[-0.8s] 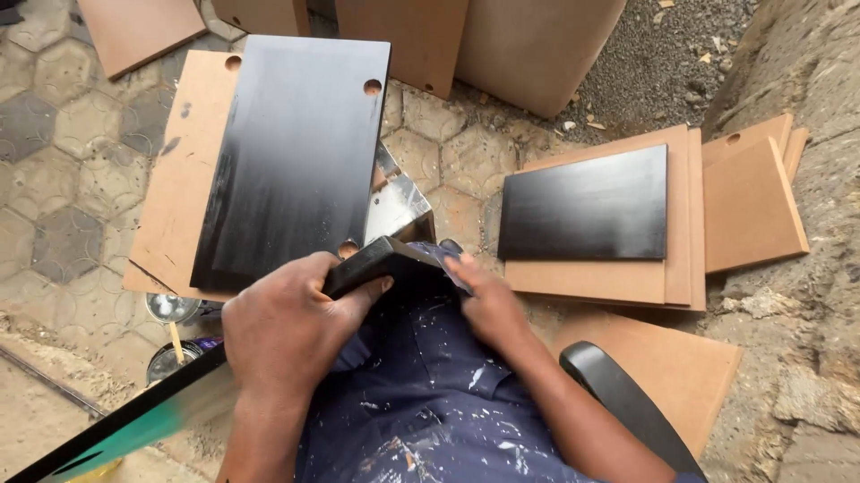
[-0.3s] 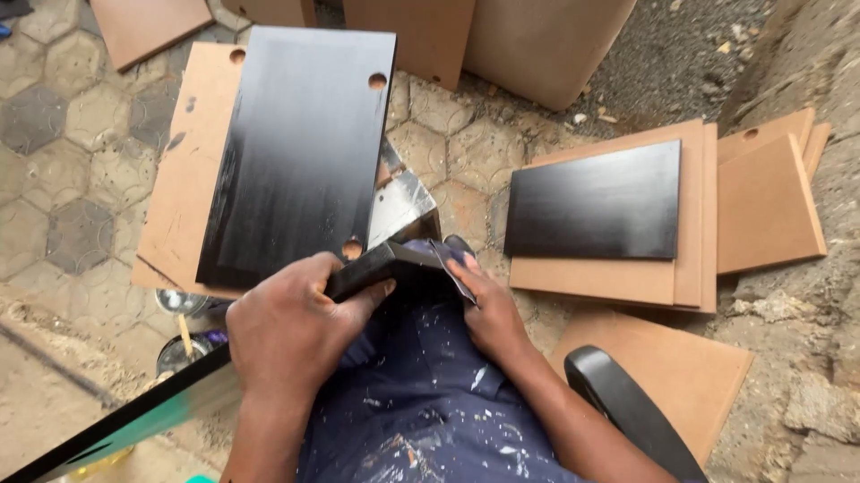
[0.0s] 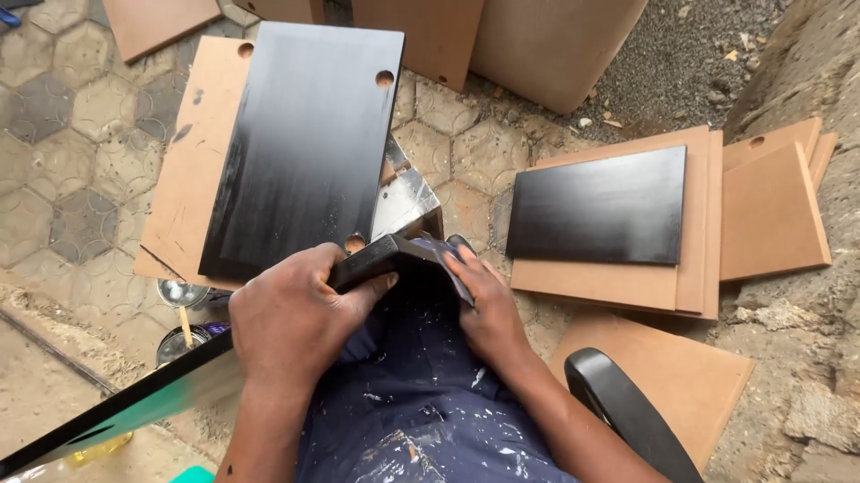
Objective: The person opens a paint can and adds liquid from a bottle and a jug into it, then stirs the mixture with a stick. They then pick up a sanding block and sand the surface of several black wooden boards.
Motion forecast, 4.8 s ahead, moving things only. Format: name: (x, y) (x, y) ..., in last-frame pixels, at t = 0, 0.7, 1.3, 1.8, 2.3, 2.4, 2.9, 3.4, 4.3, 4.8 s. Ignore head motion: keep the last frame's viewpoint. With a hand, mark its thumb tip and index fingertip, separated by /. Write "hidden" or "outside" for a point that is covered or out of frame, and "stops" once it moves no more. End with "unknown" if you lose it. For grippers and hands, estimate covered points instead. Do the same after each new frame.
long black wooden board: (212, 373) (219, 353) (216, 359) (218, 355) (207, 355) (200, 361) (219, 341) (227, 364) (240, 363) (217, 376)
dark gray sandpaper sheet: (451, 268) (461, 267) (404, 229) (444, 257) (366, 199) (361, 187) (354, 168) (329, 292) (377, 264) (323, 294)
left hand: (397, 275)/(337, 292) (389, 258)/(329, 272) (383, 251)/(332, 275) (384, 260)/(340, 247) (379, 249)/(338, 195) (377, 250)/(332, 185) (189, 341)/(133, 333) (230, 377)/(167, 388) (232, 376)/(178, 390) (229, 375)/(169, 395)
right hand: (455, 296)/(441, 250) (473, 278)/(463, 254) (439, 278)/(408, 221) (445, 263)/(427, 239) (384, 217)/(371, 180) (361, 211)/(362, 173) (336, 179)/(342, 170) (369, 309)/(290, 286) (408, 302)/(338, 268) (337, 324)/(265, 299)

